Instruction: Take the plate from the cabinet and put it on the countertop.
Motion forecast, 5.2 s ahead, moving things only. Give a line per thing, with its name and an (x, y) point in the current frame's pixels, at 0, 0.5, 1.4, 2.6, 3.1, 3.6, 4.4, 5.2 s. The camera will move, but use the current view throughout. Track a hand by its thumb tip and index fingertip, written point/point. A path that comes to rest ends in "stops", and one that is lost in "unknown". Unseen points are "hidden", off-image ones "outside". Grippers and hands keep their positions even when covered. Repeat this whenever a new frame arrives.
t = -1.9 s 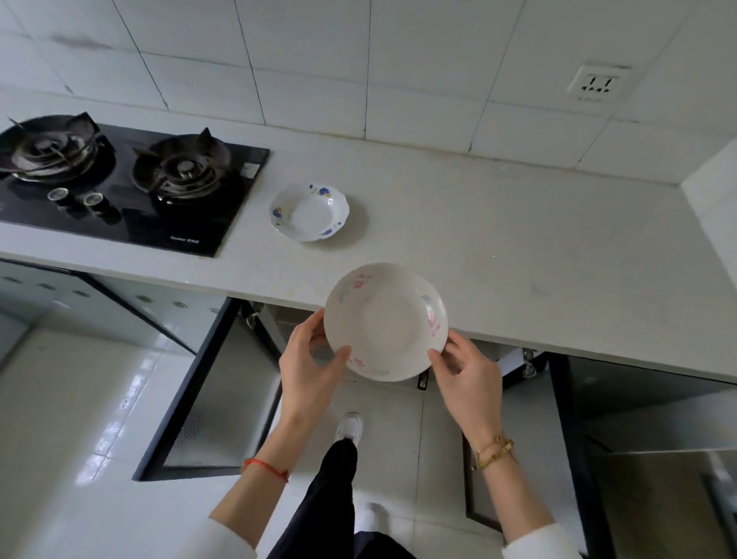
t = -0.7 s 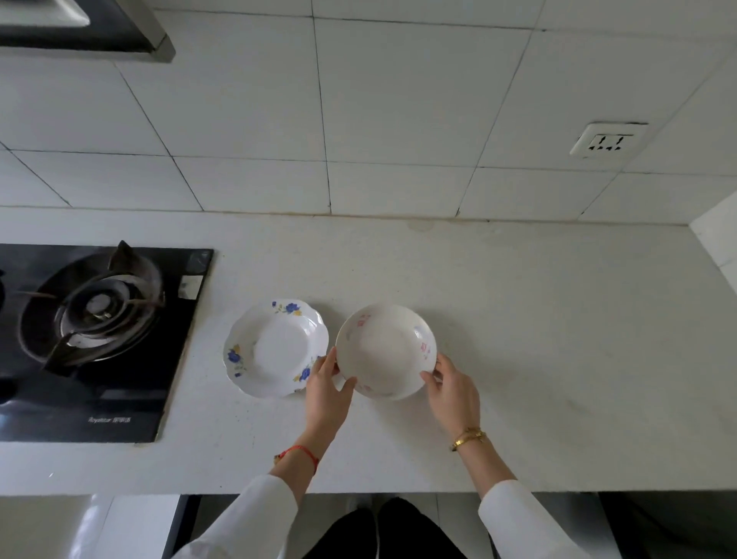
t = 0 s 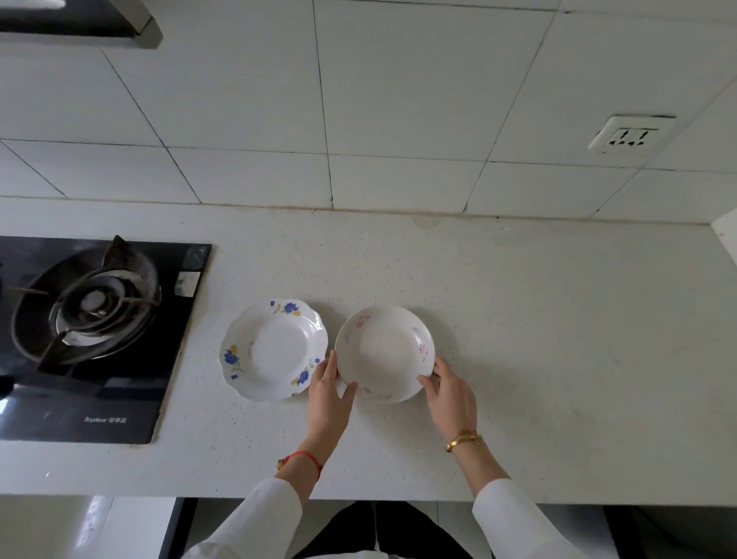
white plate with red and orange pattern: hidden hidden hidden (443, 432) (443, 432) (443, 432) (443, 432) (434, 403)
left hand: (358, 382)/(337, 349) (340, 378)/(332, 343) (357, 501)/(348, 459) outside outside outside/(433, 548) (404, 474)/(402, 461) (409, 411)/(402, 401)
right hand: (420, 376)/(430, 357) (432, 361)/(459, 335) (524, 522)/(551, 472) outside outside outside/(536, 541) (469, 469)/(479, 450) (458, 408)/(466, 397)

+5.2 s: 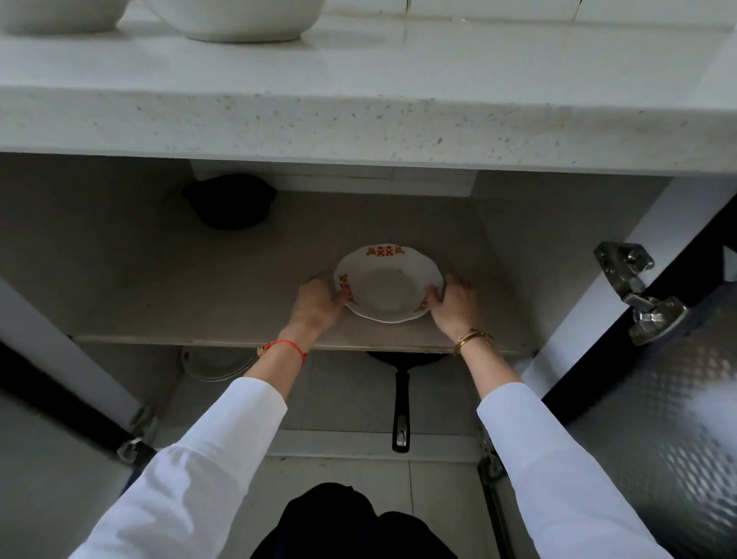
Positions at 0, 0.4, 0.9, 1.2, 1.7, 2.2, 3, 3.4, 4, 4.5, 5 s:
white plate with red and orange pattern: (388, 282) (388, 283) (385, 316) (387, 358) (372, 401) (369, 372) hidden hidden outside outside outside
left hand: (344, 291)/(337, 286) (350, 292)/(344, 285) (334, 329)/(335, 306) (329, 375)/(328, 338) (304, 428)/(294, 378) (288, 411)/(272, 345) unknown
right hand: (428, 288)/(442, 281) (428, 296)/(436, 295) (432, 336)/(431, 318) (445, 378)/(451, 351) (438, 419)/(451, 380) (440, 409)/(462, 363) unknown

